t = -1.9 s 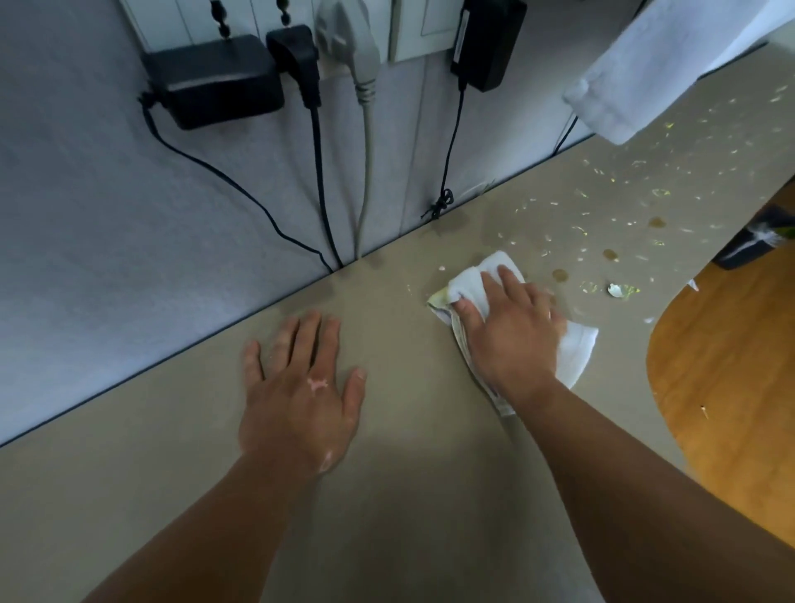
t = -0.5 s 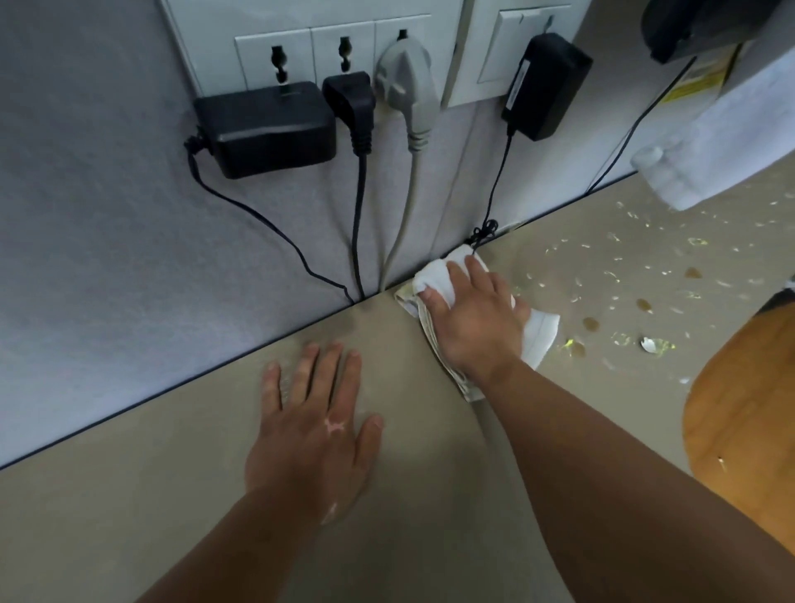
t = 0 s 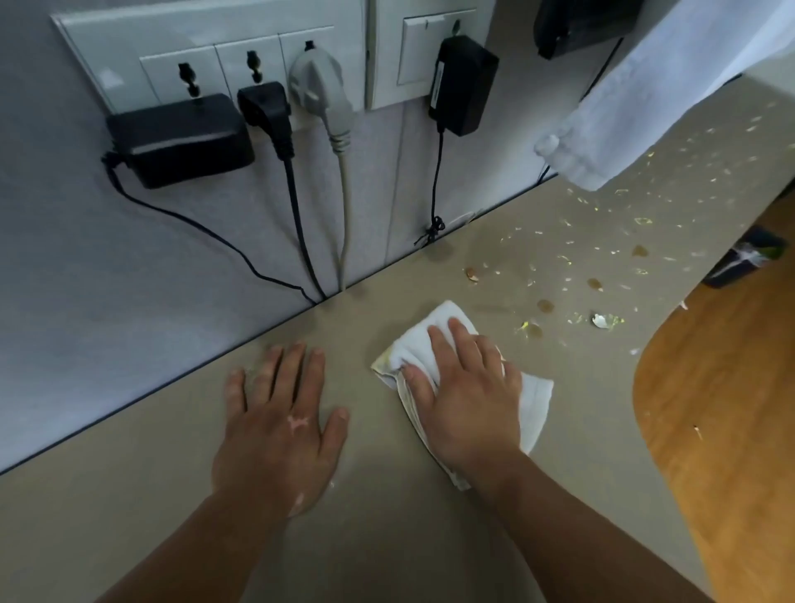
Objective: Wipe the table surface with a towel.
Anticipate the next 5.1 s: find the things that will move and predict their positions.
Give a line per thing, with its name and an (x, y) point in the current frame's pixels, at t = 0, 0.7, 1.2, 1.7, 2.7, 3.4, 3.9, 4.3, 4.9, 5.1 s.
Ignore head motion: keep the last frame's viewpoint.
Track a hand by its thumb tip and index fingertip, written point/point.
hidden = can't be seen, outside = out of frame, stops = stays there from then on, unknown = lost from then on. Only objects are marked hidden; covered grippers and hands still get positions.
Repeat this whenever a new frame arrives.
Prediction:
white folded towel: (460, 385) (468, 335) (481, 368) (500, 290) (575, 346) (653, 295) (594, 351) (617, 270) (579, 304) (596, 262)
left hand: (336, 410)/(310, 363) (340, 407)/(314, 356) (339, 410)/(318, 364) (438, 336)/(416, 304) (441, 313)/(417, 284) (501, 295)/(464, 265) (492, 299)/(468, 274) (495, 293)/(470, 264) (488, 292)/(470, 251) (487, 293)/(469, 253)
right hand: (411, 362)/(435, 333) (424, 310)/(446, 288) (436, 342)/(455, 316) (467, 265)/(484, 246) (542, 319)/(548, 302) (629, 262)/(641, 258) (556, 337)/(555, 311) (590, 239)/(601, 235) (541, 293)/(539, 266) (567, 232)/(578, 229)

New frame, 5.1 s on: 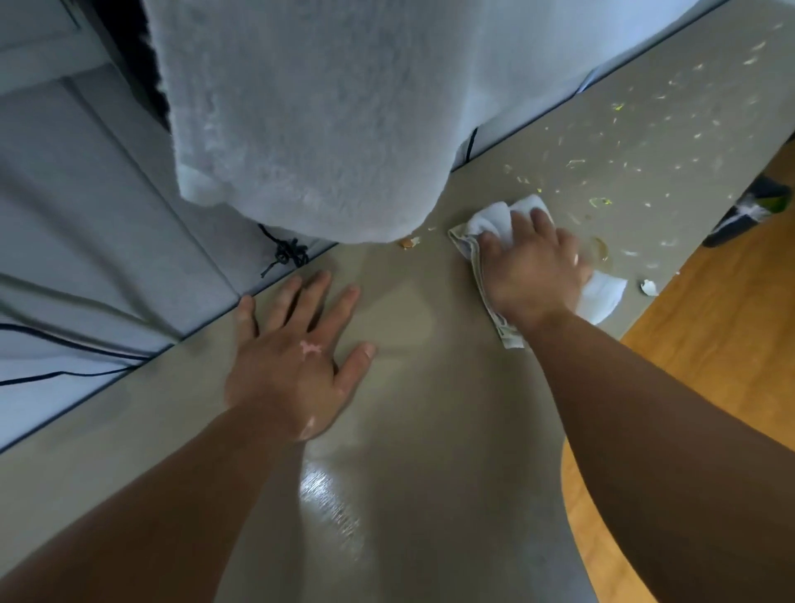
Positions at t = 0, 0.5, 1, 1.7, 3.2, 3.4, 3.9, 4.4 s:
white folded towel: (532, 266) (448, 355) (492, 227) (486, 365) (633, 284) (572, 308) (647, 207) (596, 273)
left hand: (367, 335)/(349, 275) (352, 315)/(319, 279) (360, 319)/(327, 286) (353, 329)/(329, 286) (476, 236)/(438, 201) (467, 226)/(437, 197) (468, 224)/(435, 197) (463, 228)/(435, 199)
right hand: (490, 231)/(511, 221) (391, 358)/(395, 310) (449, 200)/(467, 184) (439, 349)/(446, 305) (595, 267)/(607, 246) (528, 307)/(528, 274) (615, 180)/(625, 167) (559, 264)/(553, 238)

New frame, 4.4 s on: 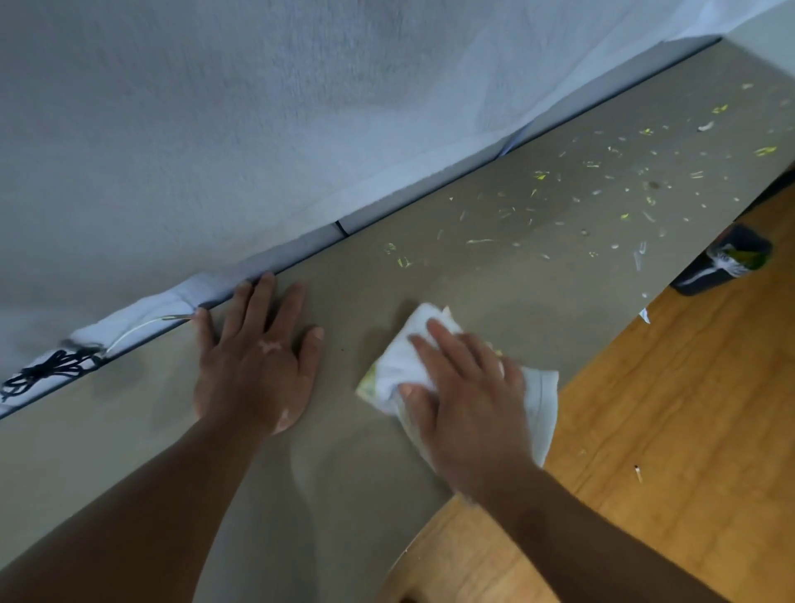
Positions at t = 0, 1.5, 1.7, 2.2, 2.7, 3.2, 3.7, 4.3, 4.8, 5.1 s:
white folded towel: (456, 392) (508, 233) (478, 292) (501, 225) (486, 332) (570, 329) (486, 410) (603, 293) (666, 244) (602, 302)
left hand: (310, 325)/(293, 282) (307, 324)/(291, 284) (308, 323)/(290, 285) (310, 322)/(291, 283) (311, 322)/(295, 285) (307, 321)/(293, 294) (308, 325)/(292, 304) (433, 274)/(406, 250) (465, 237)/(435, 214) (471, 232)/(438, 206)
right hand: (411, 380)/(420, 340) (477, 206)/(492, 196) (430, 277)/(445, 249) (467, 198)/(480, 180) (440, 317)/(457, 287) (536, 289)/(557, 274) (442, 387)/(460, 352) (570, 271)/(573, 249) (639, 211)/(650, 203) (561, 285)/(570, 266)

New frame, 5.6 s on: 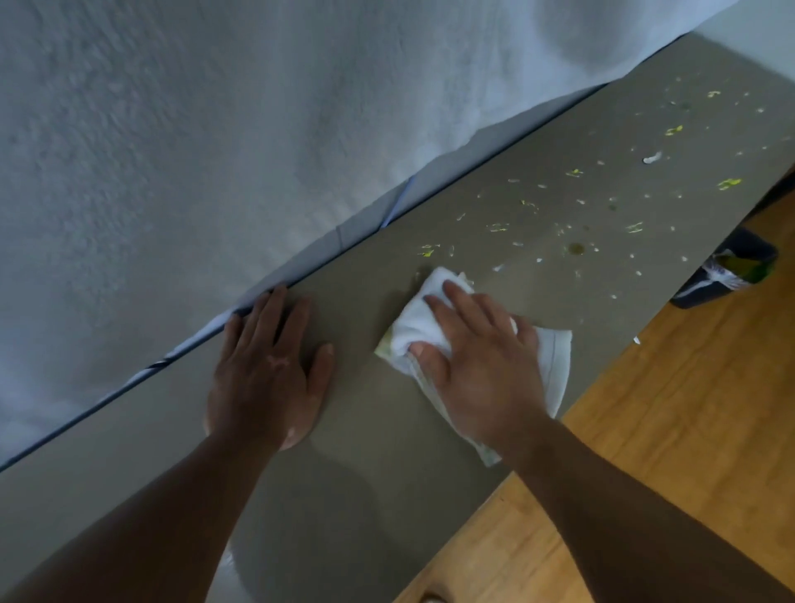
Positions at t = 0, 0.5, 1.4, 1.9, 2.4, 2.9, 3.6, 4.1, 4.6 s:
white folded towel: (472, 354) (475, 376) (436, 340) (474, 247) (481, 285) (520, 282) (525, 396) (628, 283) (542, 352)
left hand: (323, 343)/(296, 304) (322, 340)/(302, 301) (318, 334)/(306, 299) (316, 329)/(306, 297) (321, 327)/(306, 294) (320, 328)/(304, 293) (353, 316)/(322, 290) (438, 276)/(413, 245) (442, 262)/(422, 228)
right hand: (422, 341)/(433, 298) (423, 357)/(450, 322) (379, 327)/(400, 292) (429, 223)/(445, 197) (433, 267)/(451, 242) (475, 256)/(494, 233) (475, 383)/(481, 341) (595, 244)/(611, 231) (491, 340)/(498, 306)

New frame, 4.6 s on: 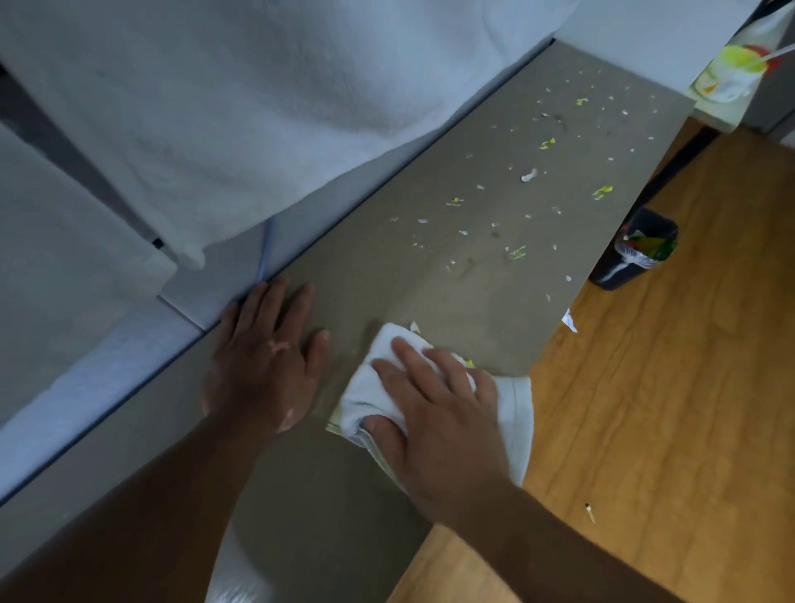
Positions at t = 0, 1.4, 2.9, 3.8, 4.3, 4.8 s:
white folded towel: (431, 414) (493, 238) (479, 331) (547, 264) (474, 205) (495, 180)
left hand: (317, 328)/(296, 289) (311, 314)/(294, 279) (317, 295)/(314, 277) (386, 247)/(365, 220) (399, 222)/(384, 199) (406, 217)/(385, 197)
right hand: (373, 413)/(383, 367) (454, 216)/(466, 197) (433, 332)/(434, 298) (508, 242)/(520, 224) (438, 195)/(440, 172) (457, 173)/(462, 153)

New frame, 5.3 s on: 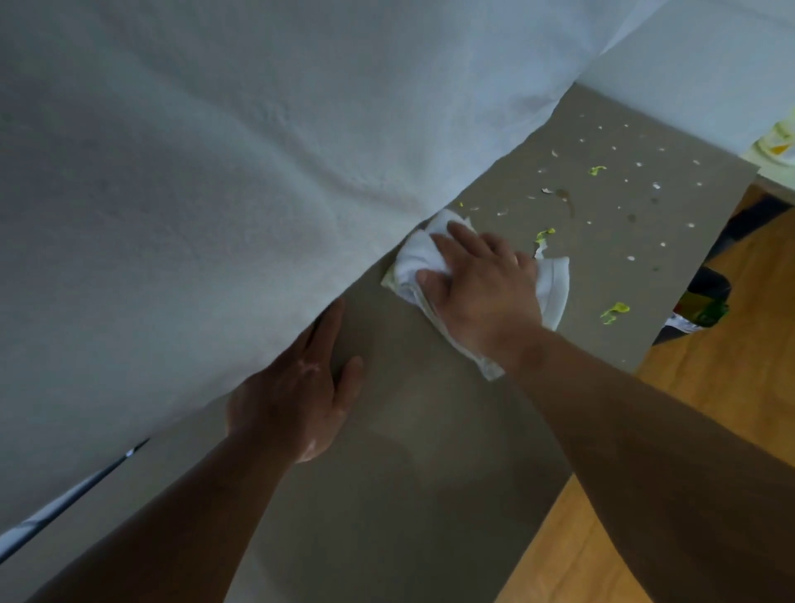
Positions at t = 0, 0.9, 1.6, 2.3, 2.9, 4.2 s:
white folded towel: (475, 286) (531, 350) (525, 435) (649, 301) (566, 275) (578, 234)
left hand: (356, 357)/(336, 299) (357, 352)/(332, 302) (354, 335)/(341, 303) (394, 301)/(369, 262) (405, 291)/(386, 255) (438, 261)/(406, 245)
right hand: (424, 271)/(436, 239) (481, 334)/(484, 295) (472, 432)/(473, 383) (611, 265)/(630, 254) (524, 251)/(526, 227) (535, 210)/(553, 196)

